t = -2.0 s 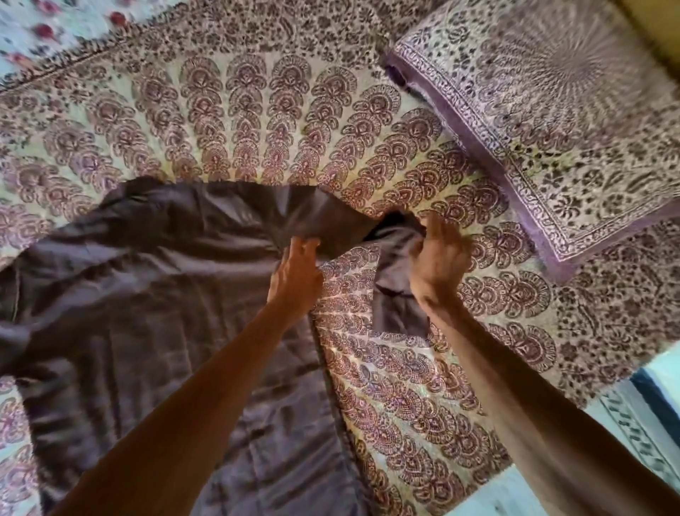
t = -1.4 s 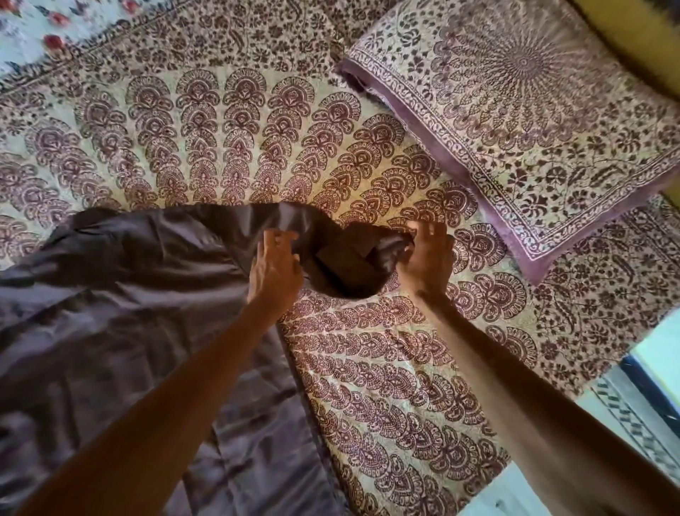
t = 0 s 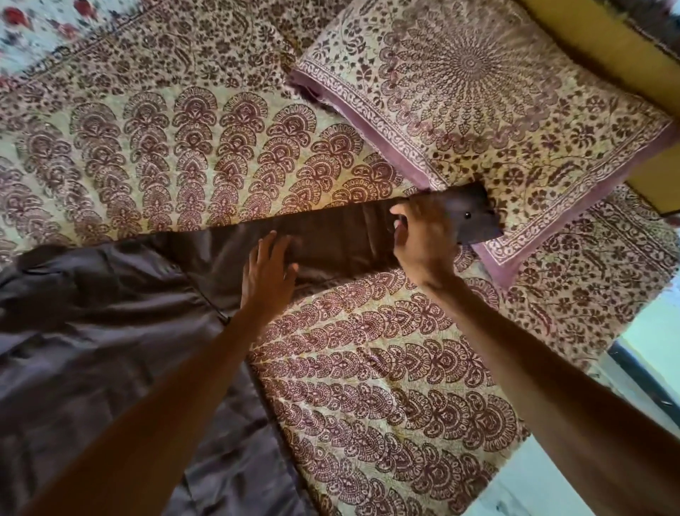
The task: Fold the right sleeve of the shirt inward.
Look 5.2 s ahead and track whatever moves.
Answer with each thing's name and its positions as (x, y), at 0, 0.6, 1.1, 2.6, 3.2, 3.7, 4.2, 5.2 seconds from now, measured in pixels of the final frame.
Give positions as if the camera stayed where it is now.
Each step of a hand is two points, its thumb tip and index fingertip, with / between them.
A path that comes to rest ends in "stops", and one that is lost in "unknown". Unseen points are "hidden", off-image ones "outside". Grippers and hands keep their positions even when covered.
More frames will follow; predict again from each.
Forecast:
dark brown long-sleeved shirt: (106, 388) (83, 391) (146, 353) (55, 457) (45, 494) outside outside (46, 472)
left hand: (294, 266)/(286, 238) (188, 279)/(173, 251) (296, 264)/(278, 235) (58, 270)/(66, 266) (115, 482)/(146, 470) outside outside (201, 365)/(210, 336)
right hand: (403, 222)/(398, 206) (255, 269)/(258, 236) (391, 236)/(409, 209) (72, 436)/(82, 408) outside outside outside (349, 309)/(348, 294)

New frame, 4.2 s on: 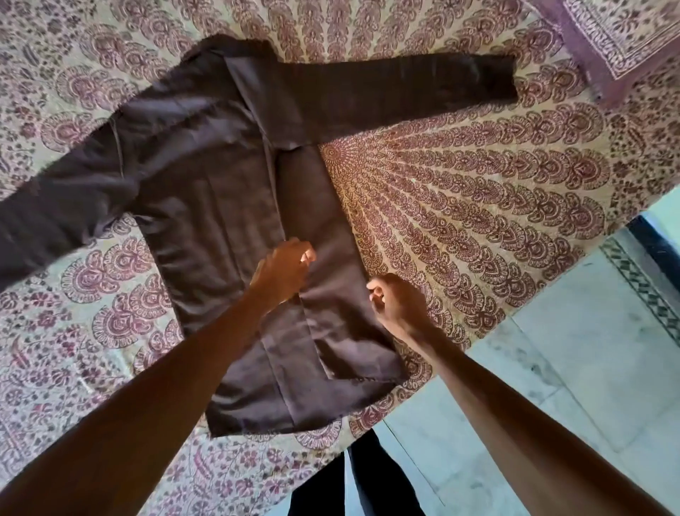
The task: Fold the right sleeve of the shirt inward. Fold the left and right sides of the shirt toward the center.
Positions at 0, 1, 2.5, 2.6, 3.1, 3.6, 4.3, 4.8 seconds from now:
dark brown long-sleeved shirt: (250, 234) (259, 175) (244, 220) (249, 221) (248, 226) (261, 235) (247, 188) (246, 186)
left hand: (306, 263)/(314, 260) (352, 145)/(360, 122) (293, 276)/(281, 284) (298, 283)/(286, 289) (302, 282)/(280, 258) (276, 186)/(255, 132) (250, 108)/(242, 113) (236, 119)/(227, 121)
right hand: (373, 298)/(369, 288) (479, 112)/(479, 98) (365, 330)/(373, 329) (372, 327)/(380, 327) (366, 314)/(382, 297) (304, 172)/(290, 137) (275, 68)/(250, 43) (253, 60)/(246, 49)

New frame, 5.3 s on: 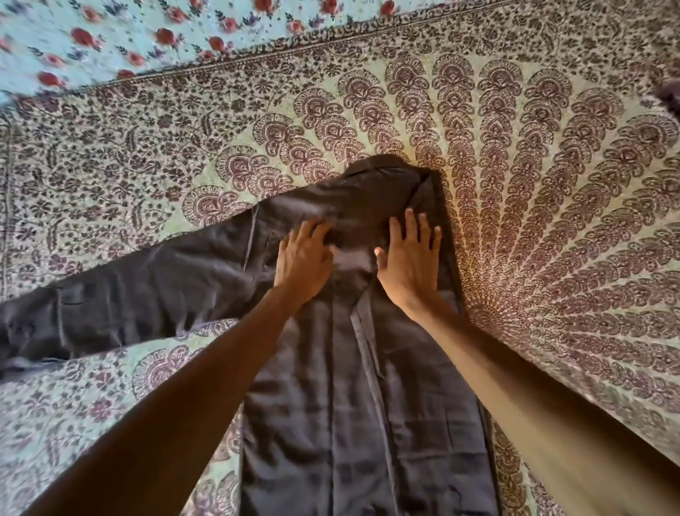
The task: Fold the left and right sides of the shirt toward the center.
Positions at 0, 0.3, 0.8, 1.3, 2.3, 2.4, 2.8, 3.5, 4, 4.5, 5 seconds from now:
dark brown long-sleeved shirt: (351, 340) (355, 353) (357, 368) (409, 343) (407, 400) (413, 408) (409, 430) (415, 465) (419, 471) (407, 443) (385, 393)
left hand: (331, 249)/(328, 224) (249, 230)/(236, 210) (271, 194)/(261, 198) (355, 192)/(346, 196) (332, 390)/(341, 389) (338, 448)/(345, 443) outside outside outside (233, 335)/(239, 321) (204, 318)/(200, 316)
right hand: (380, 249)/(395, 225) (251, 346)/(280, 352) (267, 352)/(277, 367) (364, 350)/(373, 361) (380, 471)/(397, 446) (378, 511)/(396, 485) outside outside outside (293, 395)/(288, 402) (287, 321)/(287, 321)

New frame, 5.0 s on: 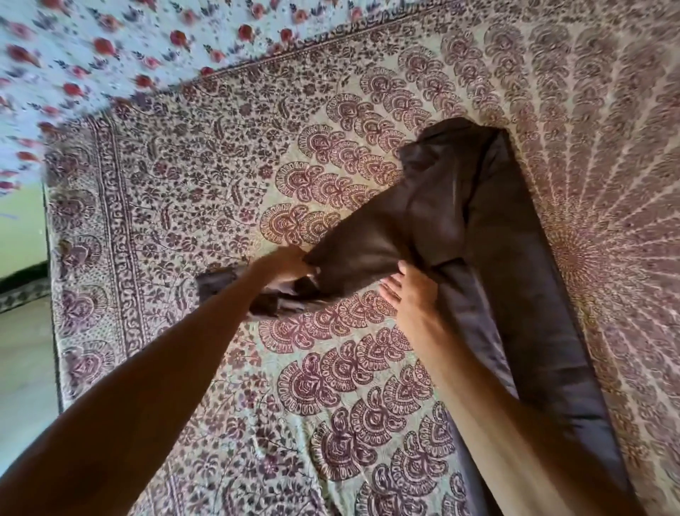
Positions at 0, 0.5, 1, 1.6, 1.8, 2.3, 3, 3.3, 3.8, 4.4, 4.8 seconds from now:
dark brown long-sleeved shirt: (499, 314) (519, 337) (563, 386) (523, 360) (522, 352) (514, 333) (505, 341) (501, 305) (491, 282) (491, 273) (487, 284)
left hand: (318, 272)/(310, 273) (460, 291)/(457, 286) (532, 312)/(558, 311) (517, 468)/(511, 466) (503, 471)/(502, 475) (482, 485)/(477, 486) (430, 227)/(411, 223) (405, 176)/(407, 146) (404, 152)/(404, 157) (410, 153)/(397, 168) (411, 171)/(400, 184)
right hand: (397, 264)/(391, 269) (473, 360)/(473, 360) (650, 451)/(629, 443) (552, 499)/(556, 494) (556, 511)/(558, 506) (553, 513)/(578, 511) (506, 262)/(502, 257) (479, 218)/(476, 210) (478, 199)/(483, 217) (486, 197)/(486, 213) (483, 215)/(490, 224)

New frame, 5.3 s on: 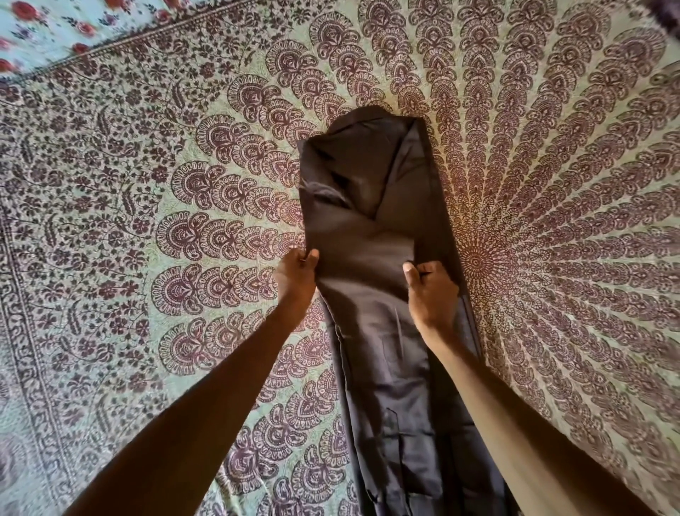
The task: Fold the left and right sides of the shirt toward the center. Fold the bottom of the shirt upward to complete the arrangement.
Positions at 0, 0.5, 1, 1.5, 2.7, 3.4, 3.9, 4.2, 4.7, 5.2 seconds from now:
dark brown long-sleeved shirt: (393, 303) (394, 312) (395, 300) (398, 315) (408, 357) (409, 364) (415, 362) (392, 276) (388, 259) (388, 253)
left hand: (314, 251)/(314, 265) (318, 184)/(306, 158) (318, 175)/(302, 164) (350, 323)/(338, 329) (378, 482)/(348, 442) outside outside (332, 337)/(330, 335) (327, 315)/(329, 337) (329, 314)/(318, 305)
right hand: (408, 262)/(414, 273) (384, 294)/(401, 306) (403, 240)/(405, 254) (392, 324)/(406, 325) (433, 479)/(437, 469) outside/(502, 507) (518, 512)/(497, 495) (464, 309)/(465, 322) (467, 295)/(465, 313) (467, 292)/(472, 290)

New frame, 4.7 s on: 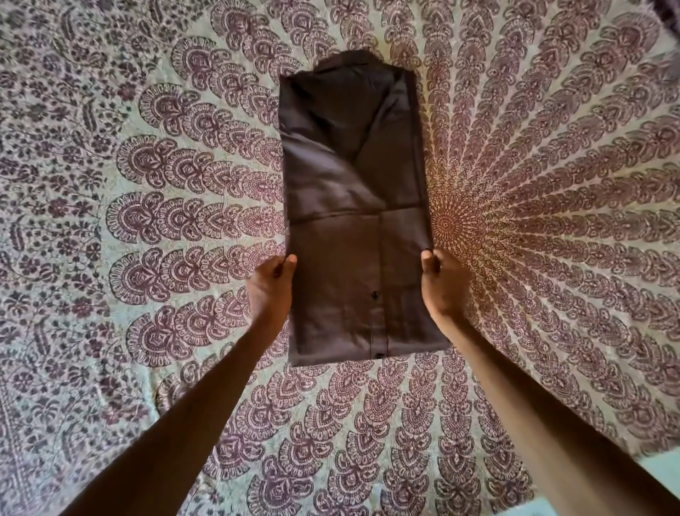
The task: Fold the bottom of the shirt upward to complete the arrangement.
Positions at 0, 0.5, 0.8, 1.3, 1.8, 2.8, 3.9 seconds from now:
dark brown long-sleeved shirt: (358, 207) (359, 201) (359, 203) (358, 203) (358, 197) (351, 127) (352, 131)
left hand: (290, 257)/(289, 280) (292, 256)/(281, 245) (266, 297)/(302, 277) (280, 284)/(304, 279) (293, 237)/(304, 227) (286, 140)/(282, 152) (299, 95)/(295, 98)
right hand: (432, 253)/(428, 270) (432, 250)/(438, 249) (455, 278)/(423, 266) (452, 262)/(426, 264) (437, 234)/(424, 224) (419, 132)/(427, 141) (417, 123)/(421, 129)

